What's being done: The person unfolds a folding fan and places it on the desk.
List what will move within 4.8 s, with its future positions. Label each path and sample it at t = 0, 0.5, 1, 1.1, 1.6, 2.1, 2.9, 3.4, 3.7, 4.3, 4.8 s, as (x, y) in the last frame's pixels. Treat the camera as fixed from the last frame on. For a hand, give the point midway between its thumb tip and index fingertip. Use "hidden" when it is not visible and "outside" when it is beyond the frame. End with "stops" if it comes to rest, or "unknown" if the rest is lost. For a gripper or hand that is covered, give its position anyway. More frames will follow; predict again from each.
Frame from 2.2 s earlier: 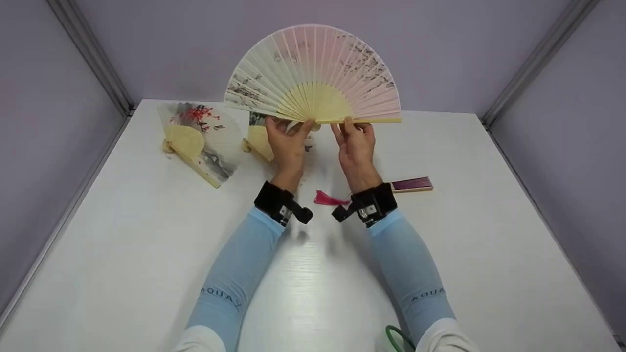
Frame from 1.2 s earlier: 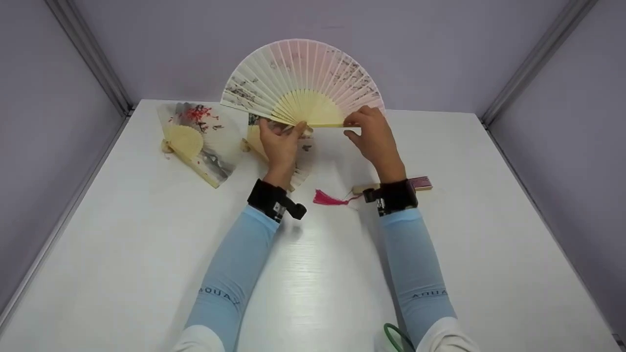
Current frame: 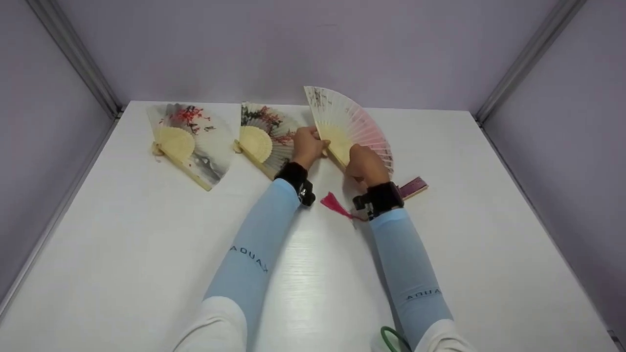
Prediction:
pink and white folding fan: (351, 133) (355, 138) (356, 141) (357, 142) (354, 141) (351, 139) (348, 140) (342, 153) stops
purple folding fan with tassel: (404, 194) (404, 194) (404, 194) (404, 194) (404, 194) (404, 194) (404, 194) (404, 194) (404, 194) (383, 208) (382, 204)
left hand: (328, 134) (328, 142) (327, 144) (327, 147) (329, 148) (331, 142) (333, 130) (377, 164) (382, 202) (374, 211) (376, 207)
right hand: (353, 170) (350, 173) (351, 174) (351, 174) (349, 174) (350, 169) (359, 159) (437, 160) (433, 175) (419, 183) (412, 180)

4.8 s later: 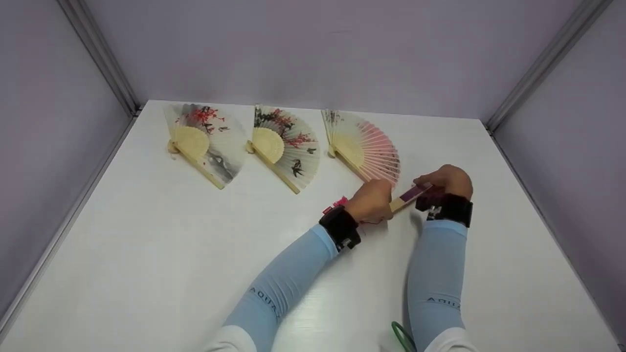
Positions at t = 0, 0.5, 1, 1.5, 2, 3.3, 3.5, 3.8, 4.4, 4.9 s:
purple folding fan with tassel: (403, 199) (401, 175) (334, 130) (324, 123) (334, 118) (334, 106) (335, 106) (336, 106) (332, 107) (322, 111)
left hand: (386, 211) (398, 177) (342, 137) (333, 131) (332, 126) (325, 120) (325, 119) (323, 119) stops
right hand: (422, 185) (408, 130) (354, 128) (328, 129) (333, 123) (338, 122) stops

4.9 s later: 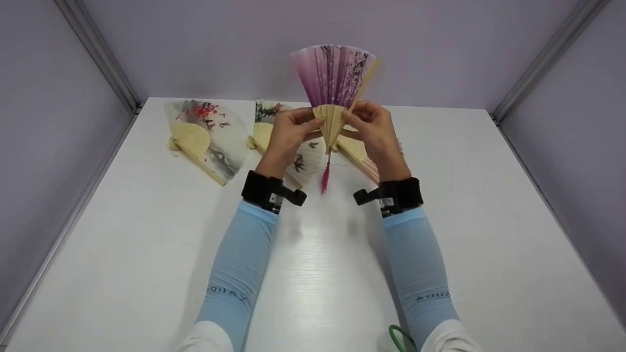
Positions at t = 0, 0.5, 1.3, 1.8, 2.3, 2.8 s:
purple folding fan with tassel: (333, 92) (330, 80) (323, 65) (323, 64) (323, 64) (346, 82)
left hand: (324, 115) (312, 107) (295, 101) (307, 104) (307, 105) (329, 109)
right hand: (345, 111) (355, 107) (363, 104) (362, 105) (360, 106) (371, 135)

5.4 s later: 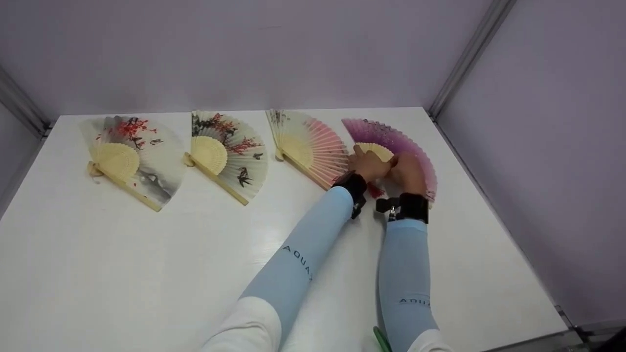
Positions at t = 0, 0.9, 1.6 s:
left hand: (383, 158) (374, 155) (371, 153)

